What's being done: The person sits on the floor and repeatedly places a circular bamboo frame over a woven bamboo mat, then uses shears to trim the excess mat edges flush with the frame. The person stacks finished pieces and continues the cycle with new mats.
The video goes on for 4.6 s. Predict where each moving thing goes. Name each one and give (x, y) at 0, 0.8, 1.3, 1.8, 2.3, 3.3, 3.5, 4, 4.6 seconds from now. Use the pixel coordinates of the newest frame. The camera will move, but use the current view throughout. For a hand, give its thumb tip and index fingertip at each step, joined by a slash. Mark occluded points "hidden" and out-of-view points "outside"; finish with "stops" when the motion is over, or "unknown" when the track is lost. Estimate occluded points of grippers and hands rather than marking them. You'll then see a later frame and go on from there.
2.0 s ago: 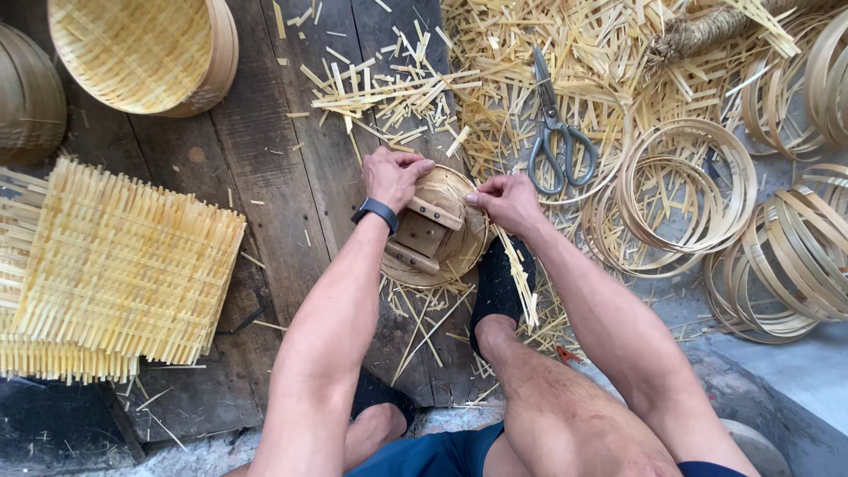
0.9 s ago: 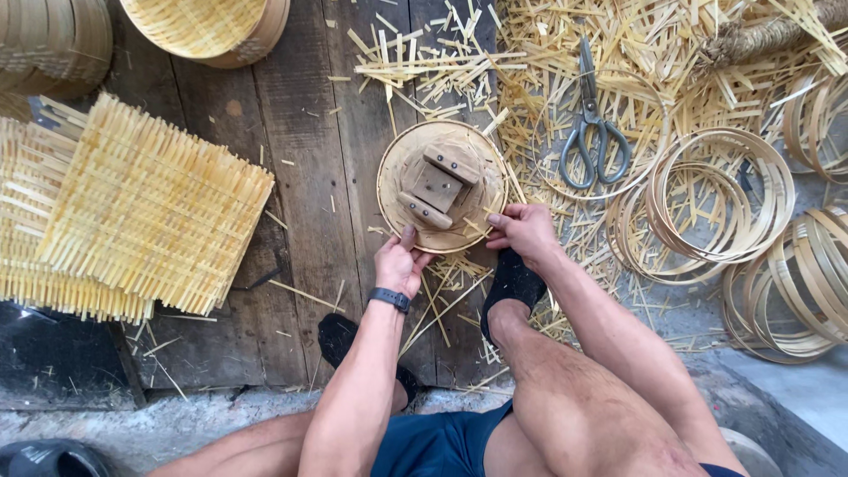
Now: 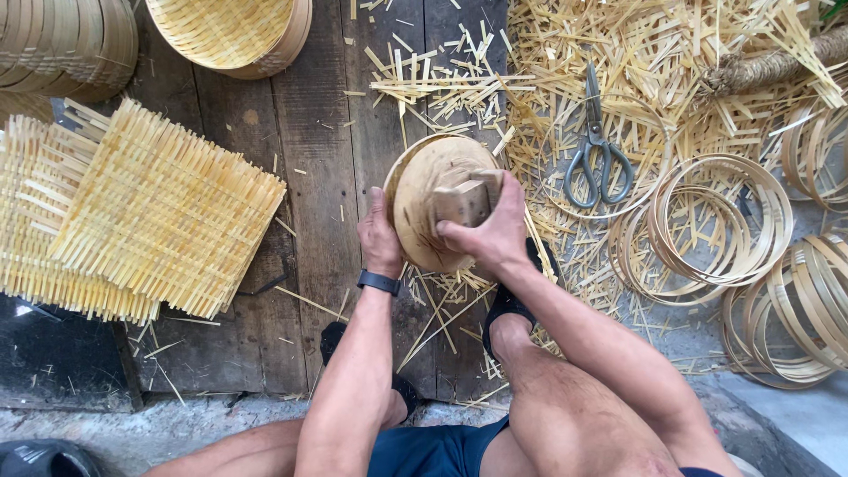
round wooden mold with feet: (450, 201) (594, 172) (588, 179) (562, 185) (507, 200) (438, 186) (443, 185) (450, 186) (450, 183)
round woven bamboo tray: (416, 189) (414, 173) outside outside outside outside stops
woven bamboo mat: (168, 209) (168, 209) (168, 209) (168, 209) (168, 209) (168, 209) (164, 202) (175, 204) (54, 222)
left hand: (374, 195)/(406, 202) (430, 244)/(440, 223) (254, 59)/(257, 46) (251, 65)/(260, 48) (249, 66)/(256, 49) (252, 234)/(202, 197) (230, 257)/(170, 227) (194, 263)/(139, 269) (48, 297)/(66, 298)
right hand: (440, 228)/(500, 172) (609, 188)/(605, 163) (606, 196)/(604, 174) (574, 204)/(580, 174) (523, 220)/(537, 177) (509, 216)/(490, 223) (515, 220)/(498, 224) (517, 224)/(505, 228) (518, 222)/(506, 224)

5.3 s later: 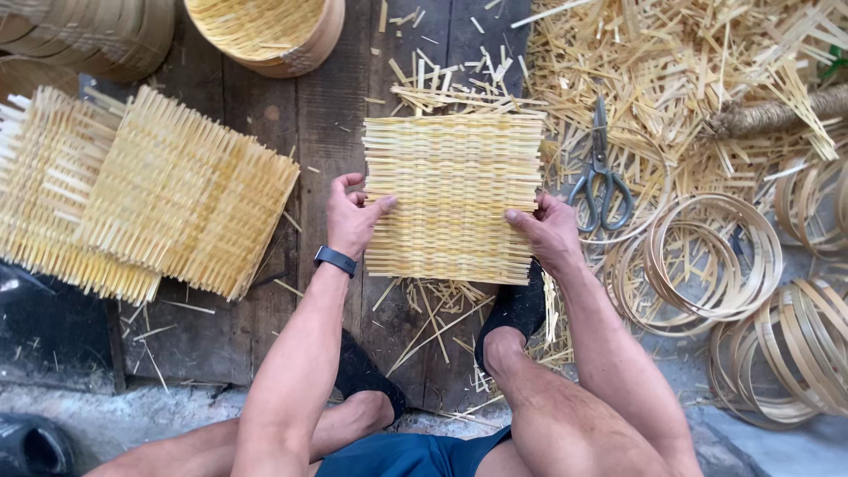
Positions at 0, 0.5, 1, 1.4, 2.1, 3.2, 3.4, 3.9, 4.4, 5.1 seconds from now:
woven bamboo mat: (453, 199) (450, 189) (454, 190) (454, 190) (454, 190) (454, 190) (454, 190) (454, 190) (454, 190) (474, 171)
thin bamboo hoop: (607, 182) (607, 182) (607, 182) (844, 65) (466, 233) (451, 190) (452, 189) (454, 194) (456, 196) (471, 181)
left hand: (392, 199)/(360, 176) (398, 197)/(363, 171) (393, 188)/(335, 157) (438, 193)/(432, 173) (320, 189)/(337, 235) (388, 189)/(385, 179) (389, 188)/(384, 177) (390, 191)/(384, 183) (410, 169)/(400, 144) (461, 116)/(461, 111)
right hand: (508, 213)/(512, 201) (557, 259)/(565, 267) (660, 175)/(684, 162) (815, 153)/(819, 149) (592, 183)/(594, 251) (516, 195)/(521, 184) (517, 195)/(522, 186) (521, 198)/(531, 188) (495, 203)/(535, 154) (421, 238)/(418, 190)

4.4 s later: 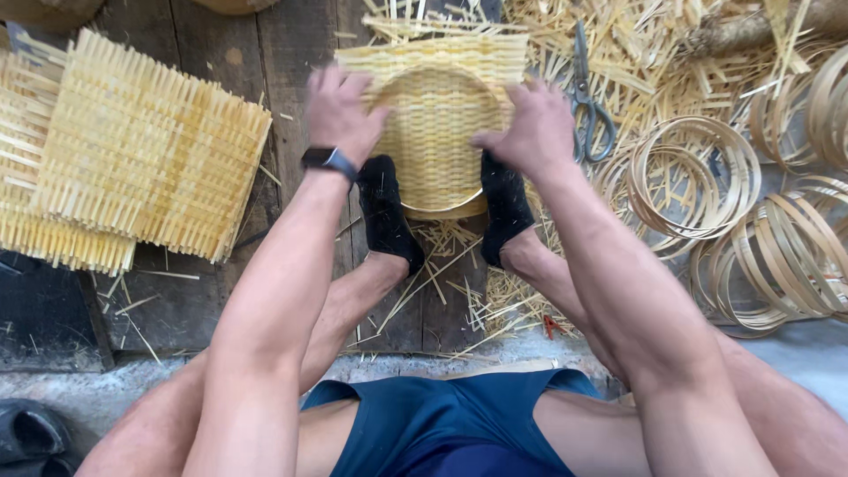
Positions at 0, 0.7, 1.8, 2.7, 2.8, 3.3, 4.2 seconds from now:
round wooden mold with feet: hidden hidden hidden hidden hidden (407, 164) (433, 147)
woven bamboo mat: (433, 130) (452, 111) (438, 135) (446, 141) (435, 150) (408, 164) (431, 148)
thin bamboo hoop: (435, 139) (448, 124) (438, 137) (446, 142) (434, 151) (410, 165) (432, 152)
metal shears: (583, 98) (583, 98) (583, 98) (583, 98) (583, 98) (564, 128) (561, 183)
left hand: (385, 115)/(372, 88) (434, 53)/(432, 50) (445, 53)/(435, 68) (434, 80)/(414, 83) (452, 128)/(426, 100) (425, 222)/(438, 207) (475, 151)/(394, 102)
right hand: (476, 143)/(511, 88) (402, 187)/(396, 134) (488, 61)/(479, 105) (463, 41)/(470, 35) (538, 89)/(552, 73) (555, 183)/(570, 170) (541, 200)/(556, 209)

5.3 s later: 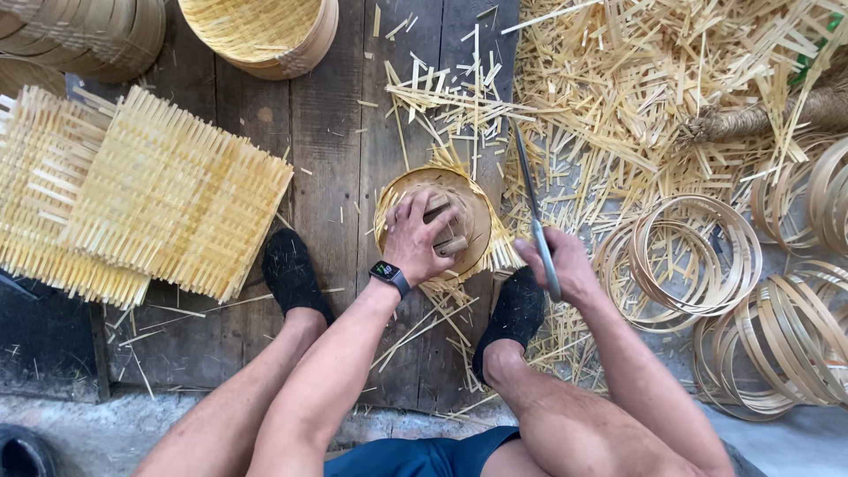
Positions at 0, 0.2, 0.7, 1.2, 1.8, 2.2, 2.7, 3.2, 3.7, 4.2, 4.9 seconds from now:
metal shears: (537, 225) (534, 226) (522, 203) (511, 194) (526, 197) (525, 202) (522, 201) (514, 192) (517, 193) (524, 194) (526, 189)
left hand: (457, 260)/(460, 211) (472, 251)/(441, 189) (470, 258)/(470, 199) (455, 272)/(483, 216) (475, 237)/(456, 187) (468, 254)/(476, 208) (483, 240)/(425, 187) (473, 256)/(463, 192) (457, 268)/(488, 210) (482, 239)/(464, 181) (465, 265)/(490, 223)
right hand: (518, 245)/(531, 257) (528, 246)/(561, 223) (536, 215)/(558, 207) (533, 211)/(554, 199) (549, 203)/(565, 203) (547, 204)/(563, 199) (536, 218)/(563, 201) (532, 211)/(555, 193) (530, 202)/(550, 192) (548, 200)/(560, 201) (539, 220)/(569, 188)

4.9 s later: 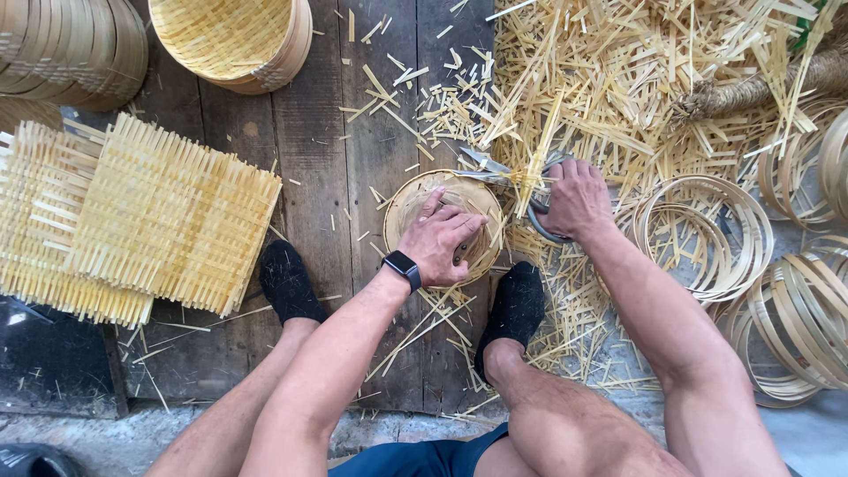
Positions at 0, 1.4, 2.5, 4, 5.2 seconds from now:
round wooden mold with feet: (444, 228) (441, 228) (449, 232) (447, 227) (562, 211)
woven bamboo mat: (444, 228) (441, 228) (449, 232) (426, 222) (393, 203)
thin bamboo hoop: (444, 228) (441, 228) (449, 232) (426, 222) (393, 203)
metal shears: (522, 180) (584, 156) stops
left hand: (461, 261)/(483, 217) (439, 181)/(416, 142) (433, 158)/(428, 150) (403, 247)/(400, 222) (429, 191)/(410, 174)
right hand: (537, 211)/(566, 176) (491, 214)/(502, 200) (510, 205)/(513, 216) (455, 255)/(489, 201) (606, 227)/(564, 197)

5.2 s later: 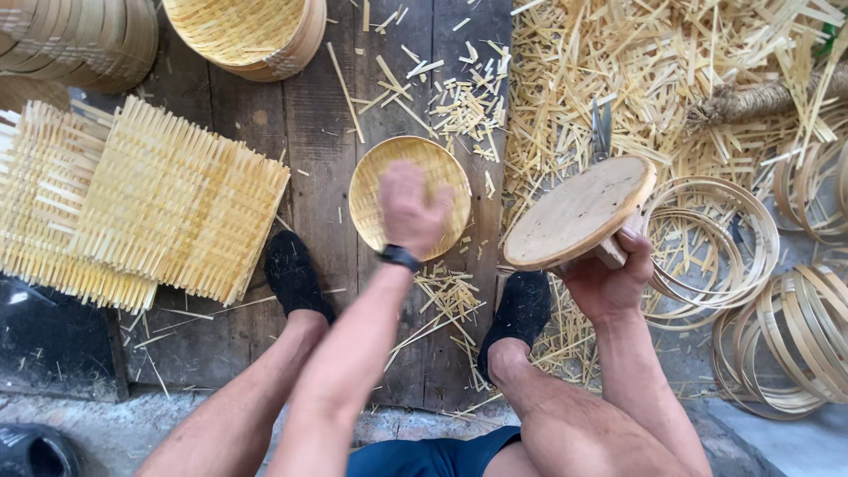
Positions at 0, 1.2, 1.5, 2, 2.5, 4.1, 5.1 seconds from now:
round wooden mold with feet: (583, 215) (562, 220) (552, 224) (512, 230) (433, 210) (433, 262) hidden
woven bamboo mat: (409, 199) outside outside outside stops
thin bamboo hoop: (409, 199) outside outside outside stops
woven bamboo mat: (180, 200) (180, 200) (180, 200) (180, 200) (180, 200) (367, 150) (431, 188)
left hand: (446, 188)/(426, 170) (257, 58)/(267, 40) (256, 58)/(266, 40) (360, 134)/(353, 131) (307, 209)/(282, 179) (366, 265)/(405, 240) (364, 199)/(323, 177)
right hand: (629, 233)/(585, 200) (607, 234)/(584, 209) (599, 236)/(575, 214) (568, 238)/(527, 209) (502, 235)/(484, 239) (535, 209)/(502, 208) (663, 259)/(687, 252)

